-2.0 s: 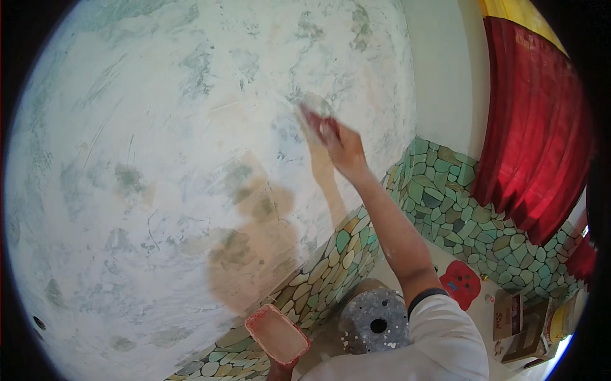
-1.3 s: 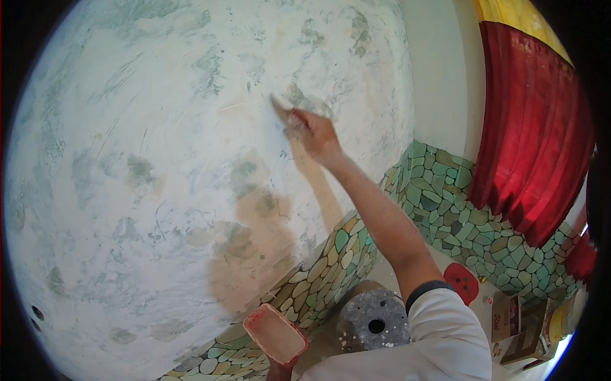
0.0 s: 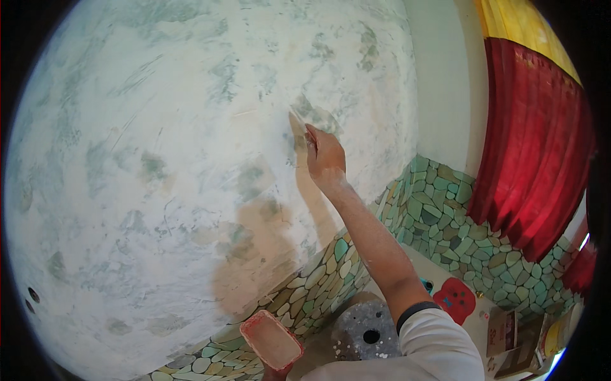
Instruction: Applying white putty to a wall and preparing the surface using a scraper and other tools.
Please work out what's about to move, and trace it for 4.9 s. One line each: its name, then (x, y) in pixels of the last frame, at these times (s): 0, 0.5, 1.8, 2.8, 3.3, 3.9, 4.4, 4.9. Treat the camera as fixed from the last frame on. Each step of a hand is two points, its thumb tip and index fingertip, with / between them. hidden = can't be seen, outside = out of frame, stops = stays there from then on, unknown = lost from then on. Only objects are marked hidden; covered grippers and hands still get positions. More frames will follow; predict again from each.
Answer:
red plastic putty scraper: (303, 130) (266, 218) (199, 351) (189, 370) (195, 373) (200, 379) outside (209, 377)
red rectangular putty tub: (271, 341) (257, 349) (205, 357) (206, 365) (206, 368) (212, 371) (221, 372) (206, 365)
left hand: (261, 346)/(281, 333) (237, 351)/(246, 332) (180, 357)/(200, 338) unknown
right hand: (310, 143)/(308, 130) (271, 224)/(267, 218) (209, 360)/(207, 353) outside/(191, 370) (196, 378)/(195, 374) outside outside outside

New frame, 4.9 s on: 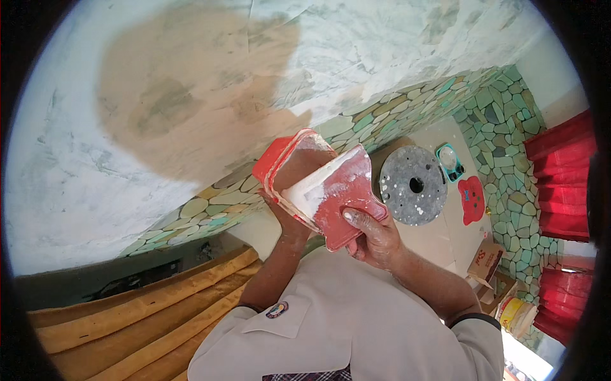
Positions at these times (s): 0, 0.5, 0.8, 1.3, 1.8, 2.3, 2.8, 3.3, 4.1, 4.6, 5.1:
red plastic putty scraper: (339, 195) (392, 165) (437, 149) (481, 148) (501, 134) (530, 68) hidden hidden hidden hidden (551, 57)
red rectangular putty tub: (294, 176) (331, 155) (382, 137) (441, 132) (468, 119) (477, 96) (455, 106) (421, 120) (381, 131) (377, 147) (348, 172)
left hand: (257, 192)/(288, 163) (299, 154)/(325, 130) (357, 131)/(380, 116) (429, 119)/(448, 122) (458, 105)/(473, 113) (462, 78)/(480, 84) (444, 92)/(461, 95) (408, 112)/(426, 112) (374, 130)/(389, 123) (367, 151)/(382, 134) (335, 172)/(356, 150)
right hand: (348, 212)/(340, 209) (404, 180)/(395, 177) (442, 164)/(435, 163) (482, 157)/(477, 156) (503, 140)/(499, 139) (533, 62)/(528, 62) unknown

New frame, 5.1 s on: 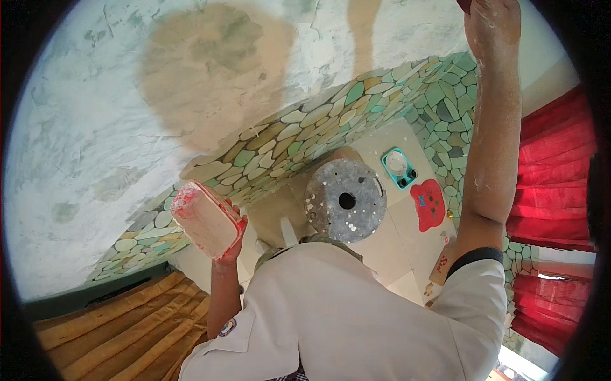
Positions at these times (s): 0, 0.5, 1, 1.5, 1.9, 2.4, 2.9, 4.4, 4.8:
red plastic putty scraper: (464, 5) outside hidden hidden hidden hidden hidden hidden (85, 252)
red rectangular putty tub: (206, 221) (208, 227) (213, 221) (201, 223) (175, 231) (168, 238) (160, 239) (155, 249) (137, 239)
left hand: (194, 222)/(213, 198) (195, 233)/(213, 207) (201, 235)/(217, 215) (190, 225)/(203, 209) (168, 233)/(177, 217) (161, 242)/(170, 226) (150, 243)/(161, 228) (146, 250)/(153, 233) (127, 246)/(130, 223)

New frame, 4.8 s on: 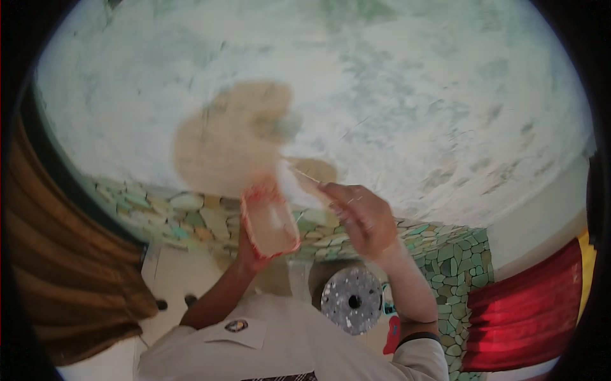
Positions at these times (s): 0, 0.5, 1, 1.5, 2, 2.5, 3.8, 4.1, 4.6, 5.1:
red plastic putty scraper: (315, 189) (320, 251) (304, 237) (286, 247) (289, 254) (312, 265) (412, 260) (426, 261) (434, 262) (485, 219)
red rectangular putty tub: (269, 220) (277, 225) (283, 237) (268, 239) hidden hidden (377, 243) (395, 246) (401, 249) (416, 238)
left hand: (253, 215)/(270, 202) (250, 217)/(281, 208) (248, 222)/(284, 210) (232, 236)/(260, 219) unknown
right hand: (340, 211)/(330, 184) (335, 272)/(323, 254) (324, 252)/(319, 234) (294, 256)/(293, 240) (300, 269)/(298, 260) (314, 277)/(305, 275) (411, 270)/(404, 271) (427, 270)/(421, 271) (434, 267)/(429, 269) (489, 215)/(484, 215)

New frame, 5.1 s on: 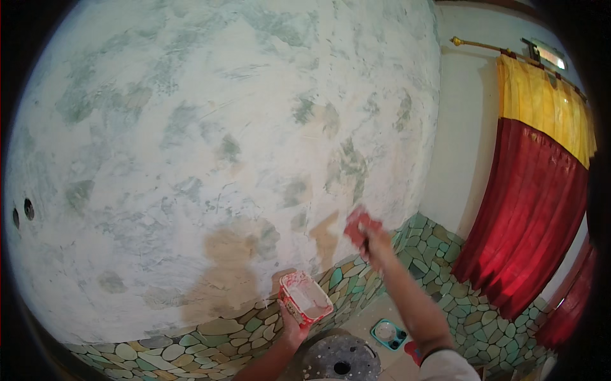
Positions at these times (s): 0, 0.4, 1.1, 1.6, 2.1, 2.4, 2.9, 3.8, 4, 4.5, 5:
red plastic putty scraper: (360, 228) (329, 8) (324, 29) (244, 23) (284, 23) (260, 33) (265, 36) (288, 5) (208, 17) (184, 246) (277, 360)
red rectangular putty tub: (305, 298) (271, 320) (250, 333) (241, 333) (235, 333) (236, 333) (231, 336) (226, 342) (216, 343) (211, 338) (267, 367)
left hand: (276, 299)/(300, 285) (243, 319)/(265, 308) (234, 331)/(250, 324) (231, 333)/(243, 321) (222, 332)/(231, 317) (219, 327)/(229, 315) (218, 332)/(228, 323) (206, 326)/(213, 314) (199, 328)/(210, 316) (194, 332)/(212, 326) (244, 354)/(271, 349)
right hand: (361, 221)/(357, 225) (298, 23)/(303, 21) (325, 27)/(328, 27) (246, 23)/(253, 26) (287, 26)/(295, 28) (268, 29)/(272, 27) (276, 33)/(279, 35) (285, 7)/(291, 12) (204, 19)/(220, 24) (194, 243)/(195, 242) (283, 367)/(287, 357)

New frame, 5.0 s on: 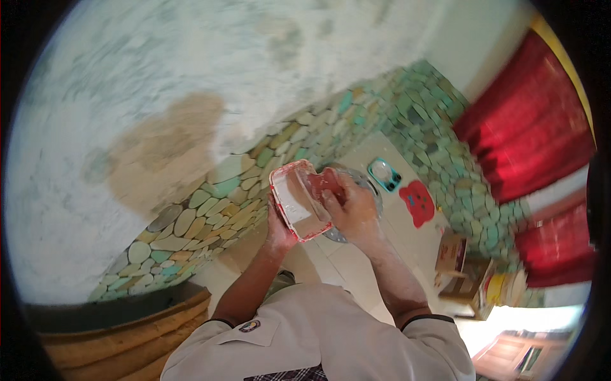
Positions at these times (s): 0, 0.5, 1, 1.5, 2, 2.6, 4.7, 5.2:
red plastic putty scraper: (322, 186) (437, 278) (483, 314) (502, 341) (501, 350) (504, 331) (505, 315) (505, 315)
red rectangular putty tub: (300, 201) (431, 278) (482, 312) (504, 336) (501, 348) (504, 331) (505, 315) (505, 315)
long narrow metal scraping tool: hidden hidden hidden hidden hidden hidden (494, 307) (542, 286)
left hand: (273, 190)/(301, 178) (399, 260)/(410, 261) (457, 289)/(457, 298) (489, 319)/(483, 328) (485, 329)/(480, 332) (475, 295)/(468, 294) (478, 327)/(476, 327) (548, 276)/(548, 271)
right hand: (330, 194)/(332, 180) (433, 295)/(439, 287) (449, 323)/(449, 317) (477, 341)/(476, 339) (477, 356)/(476, 356) (481, 341)/(479, 342) (492, 315)/(491, 315) (537, 298)/(537, 295)

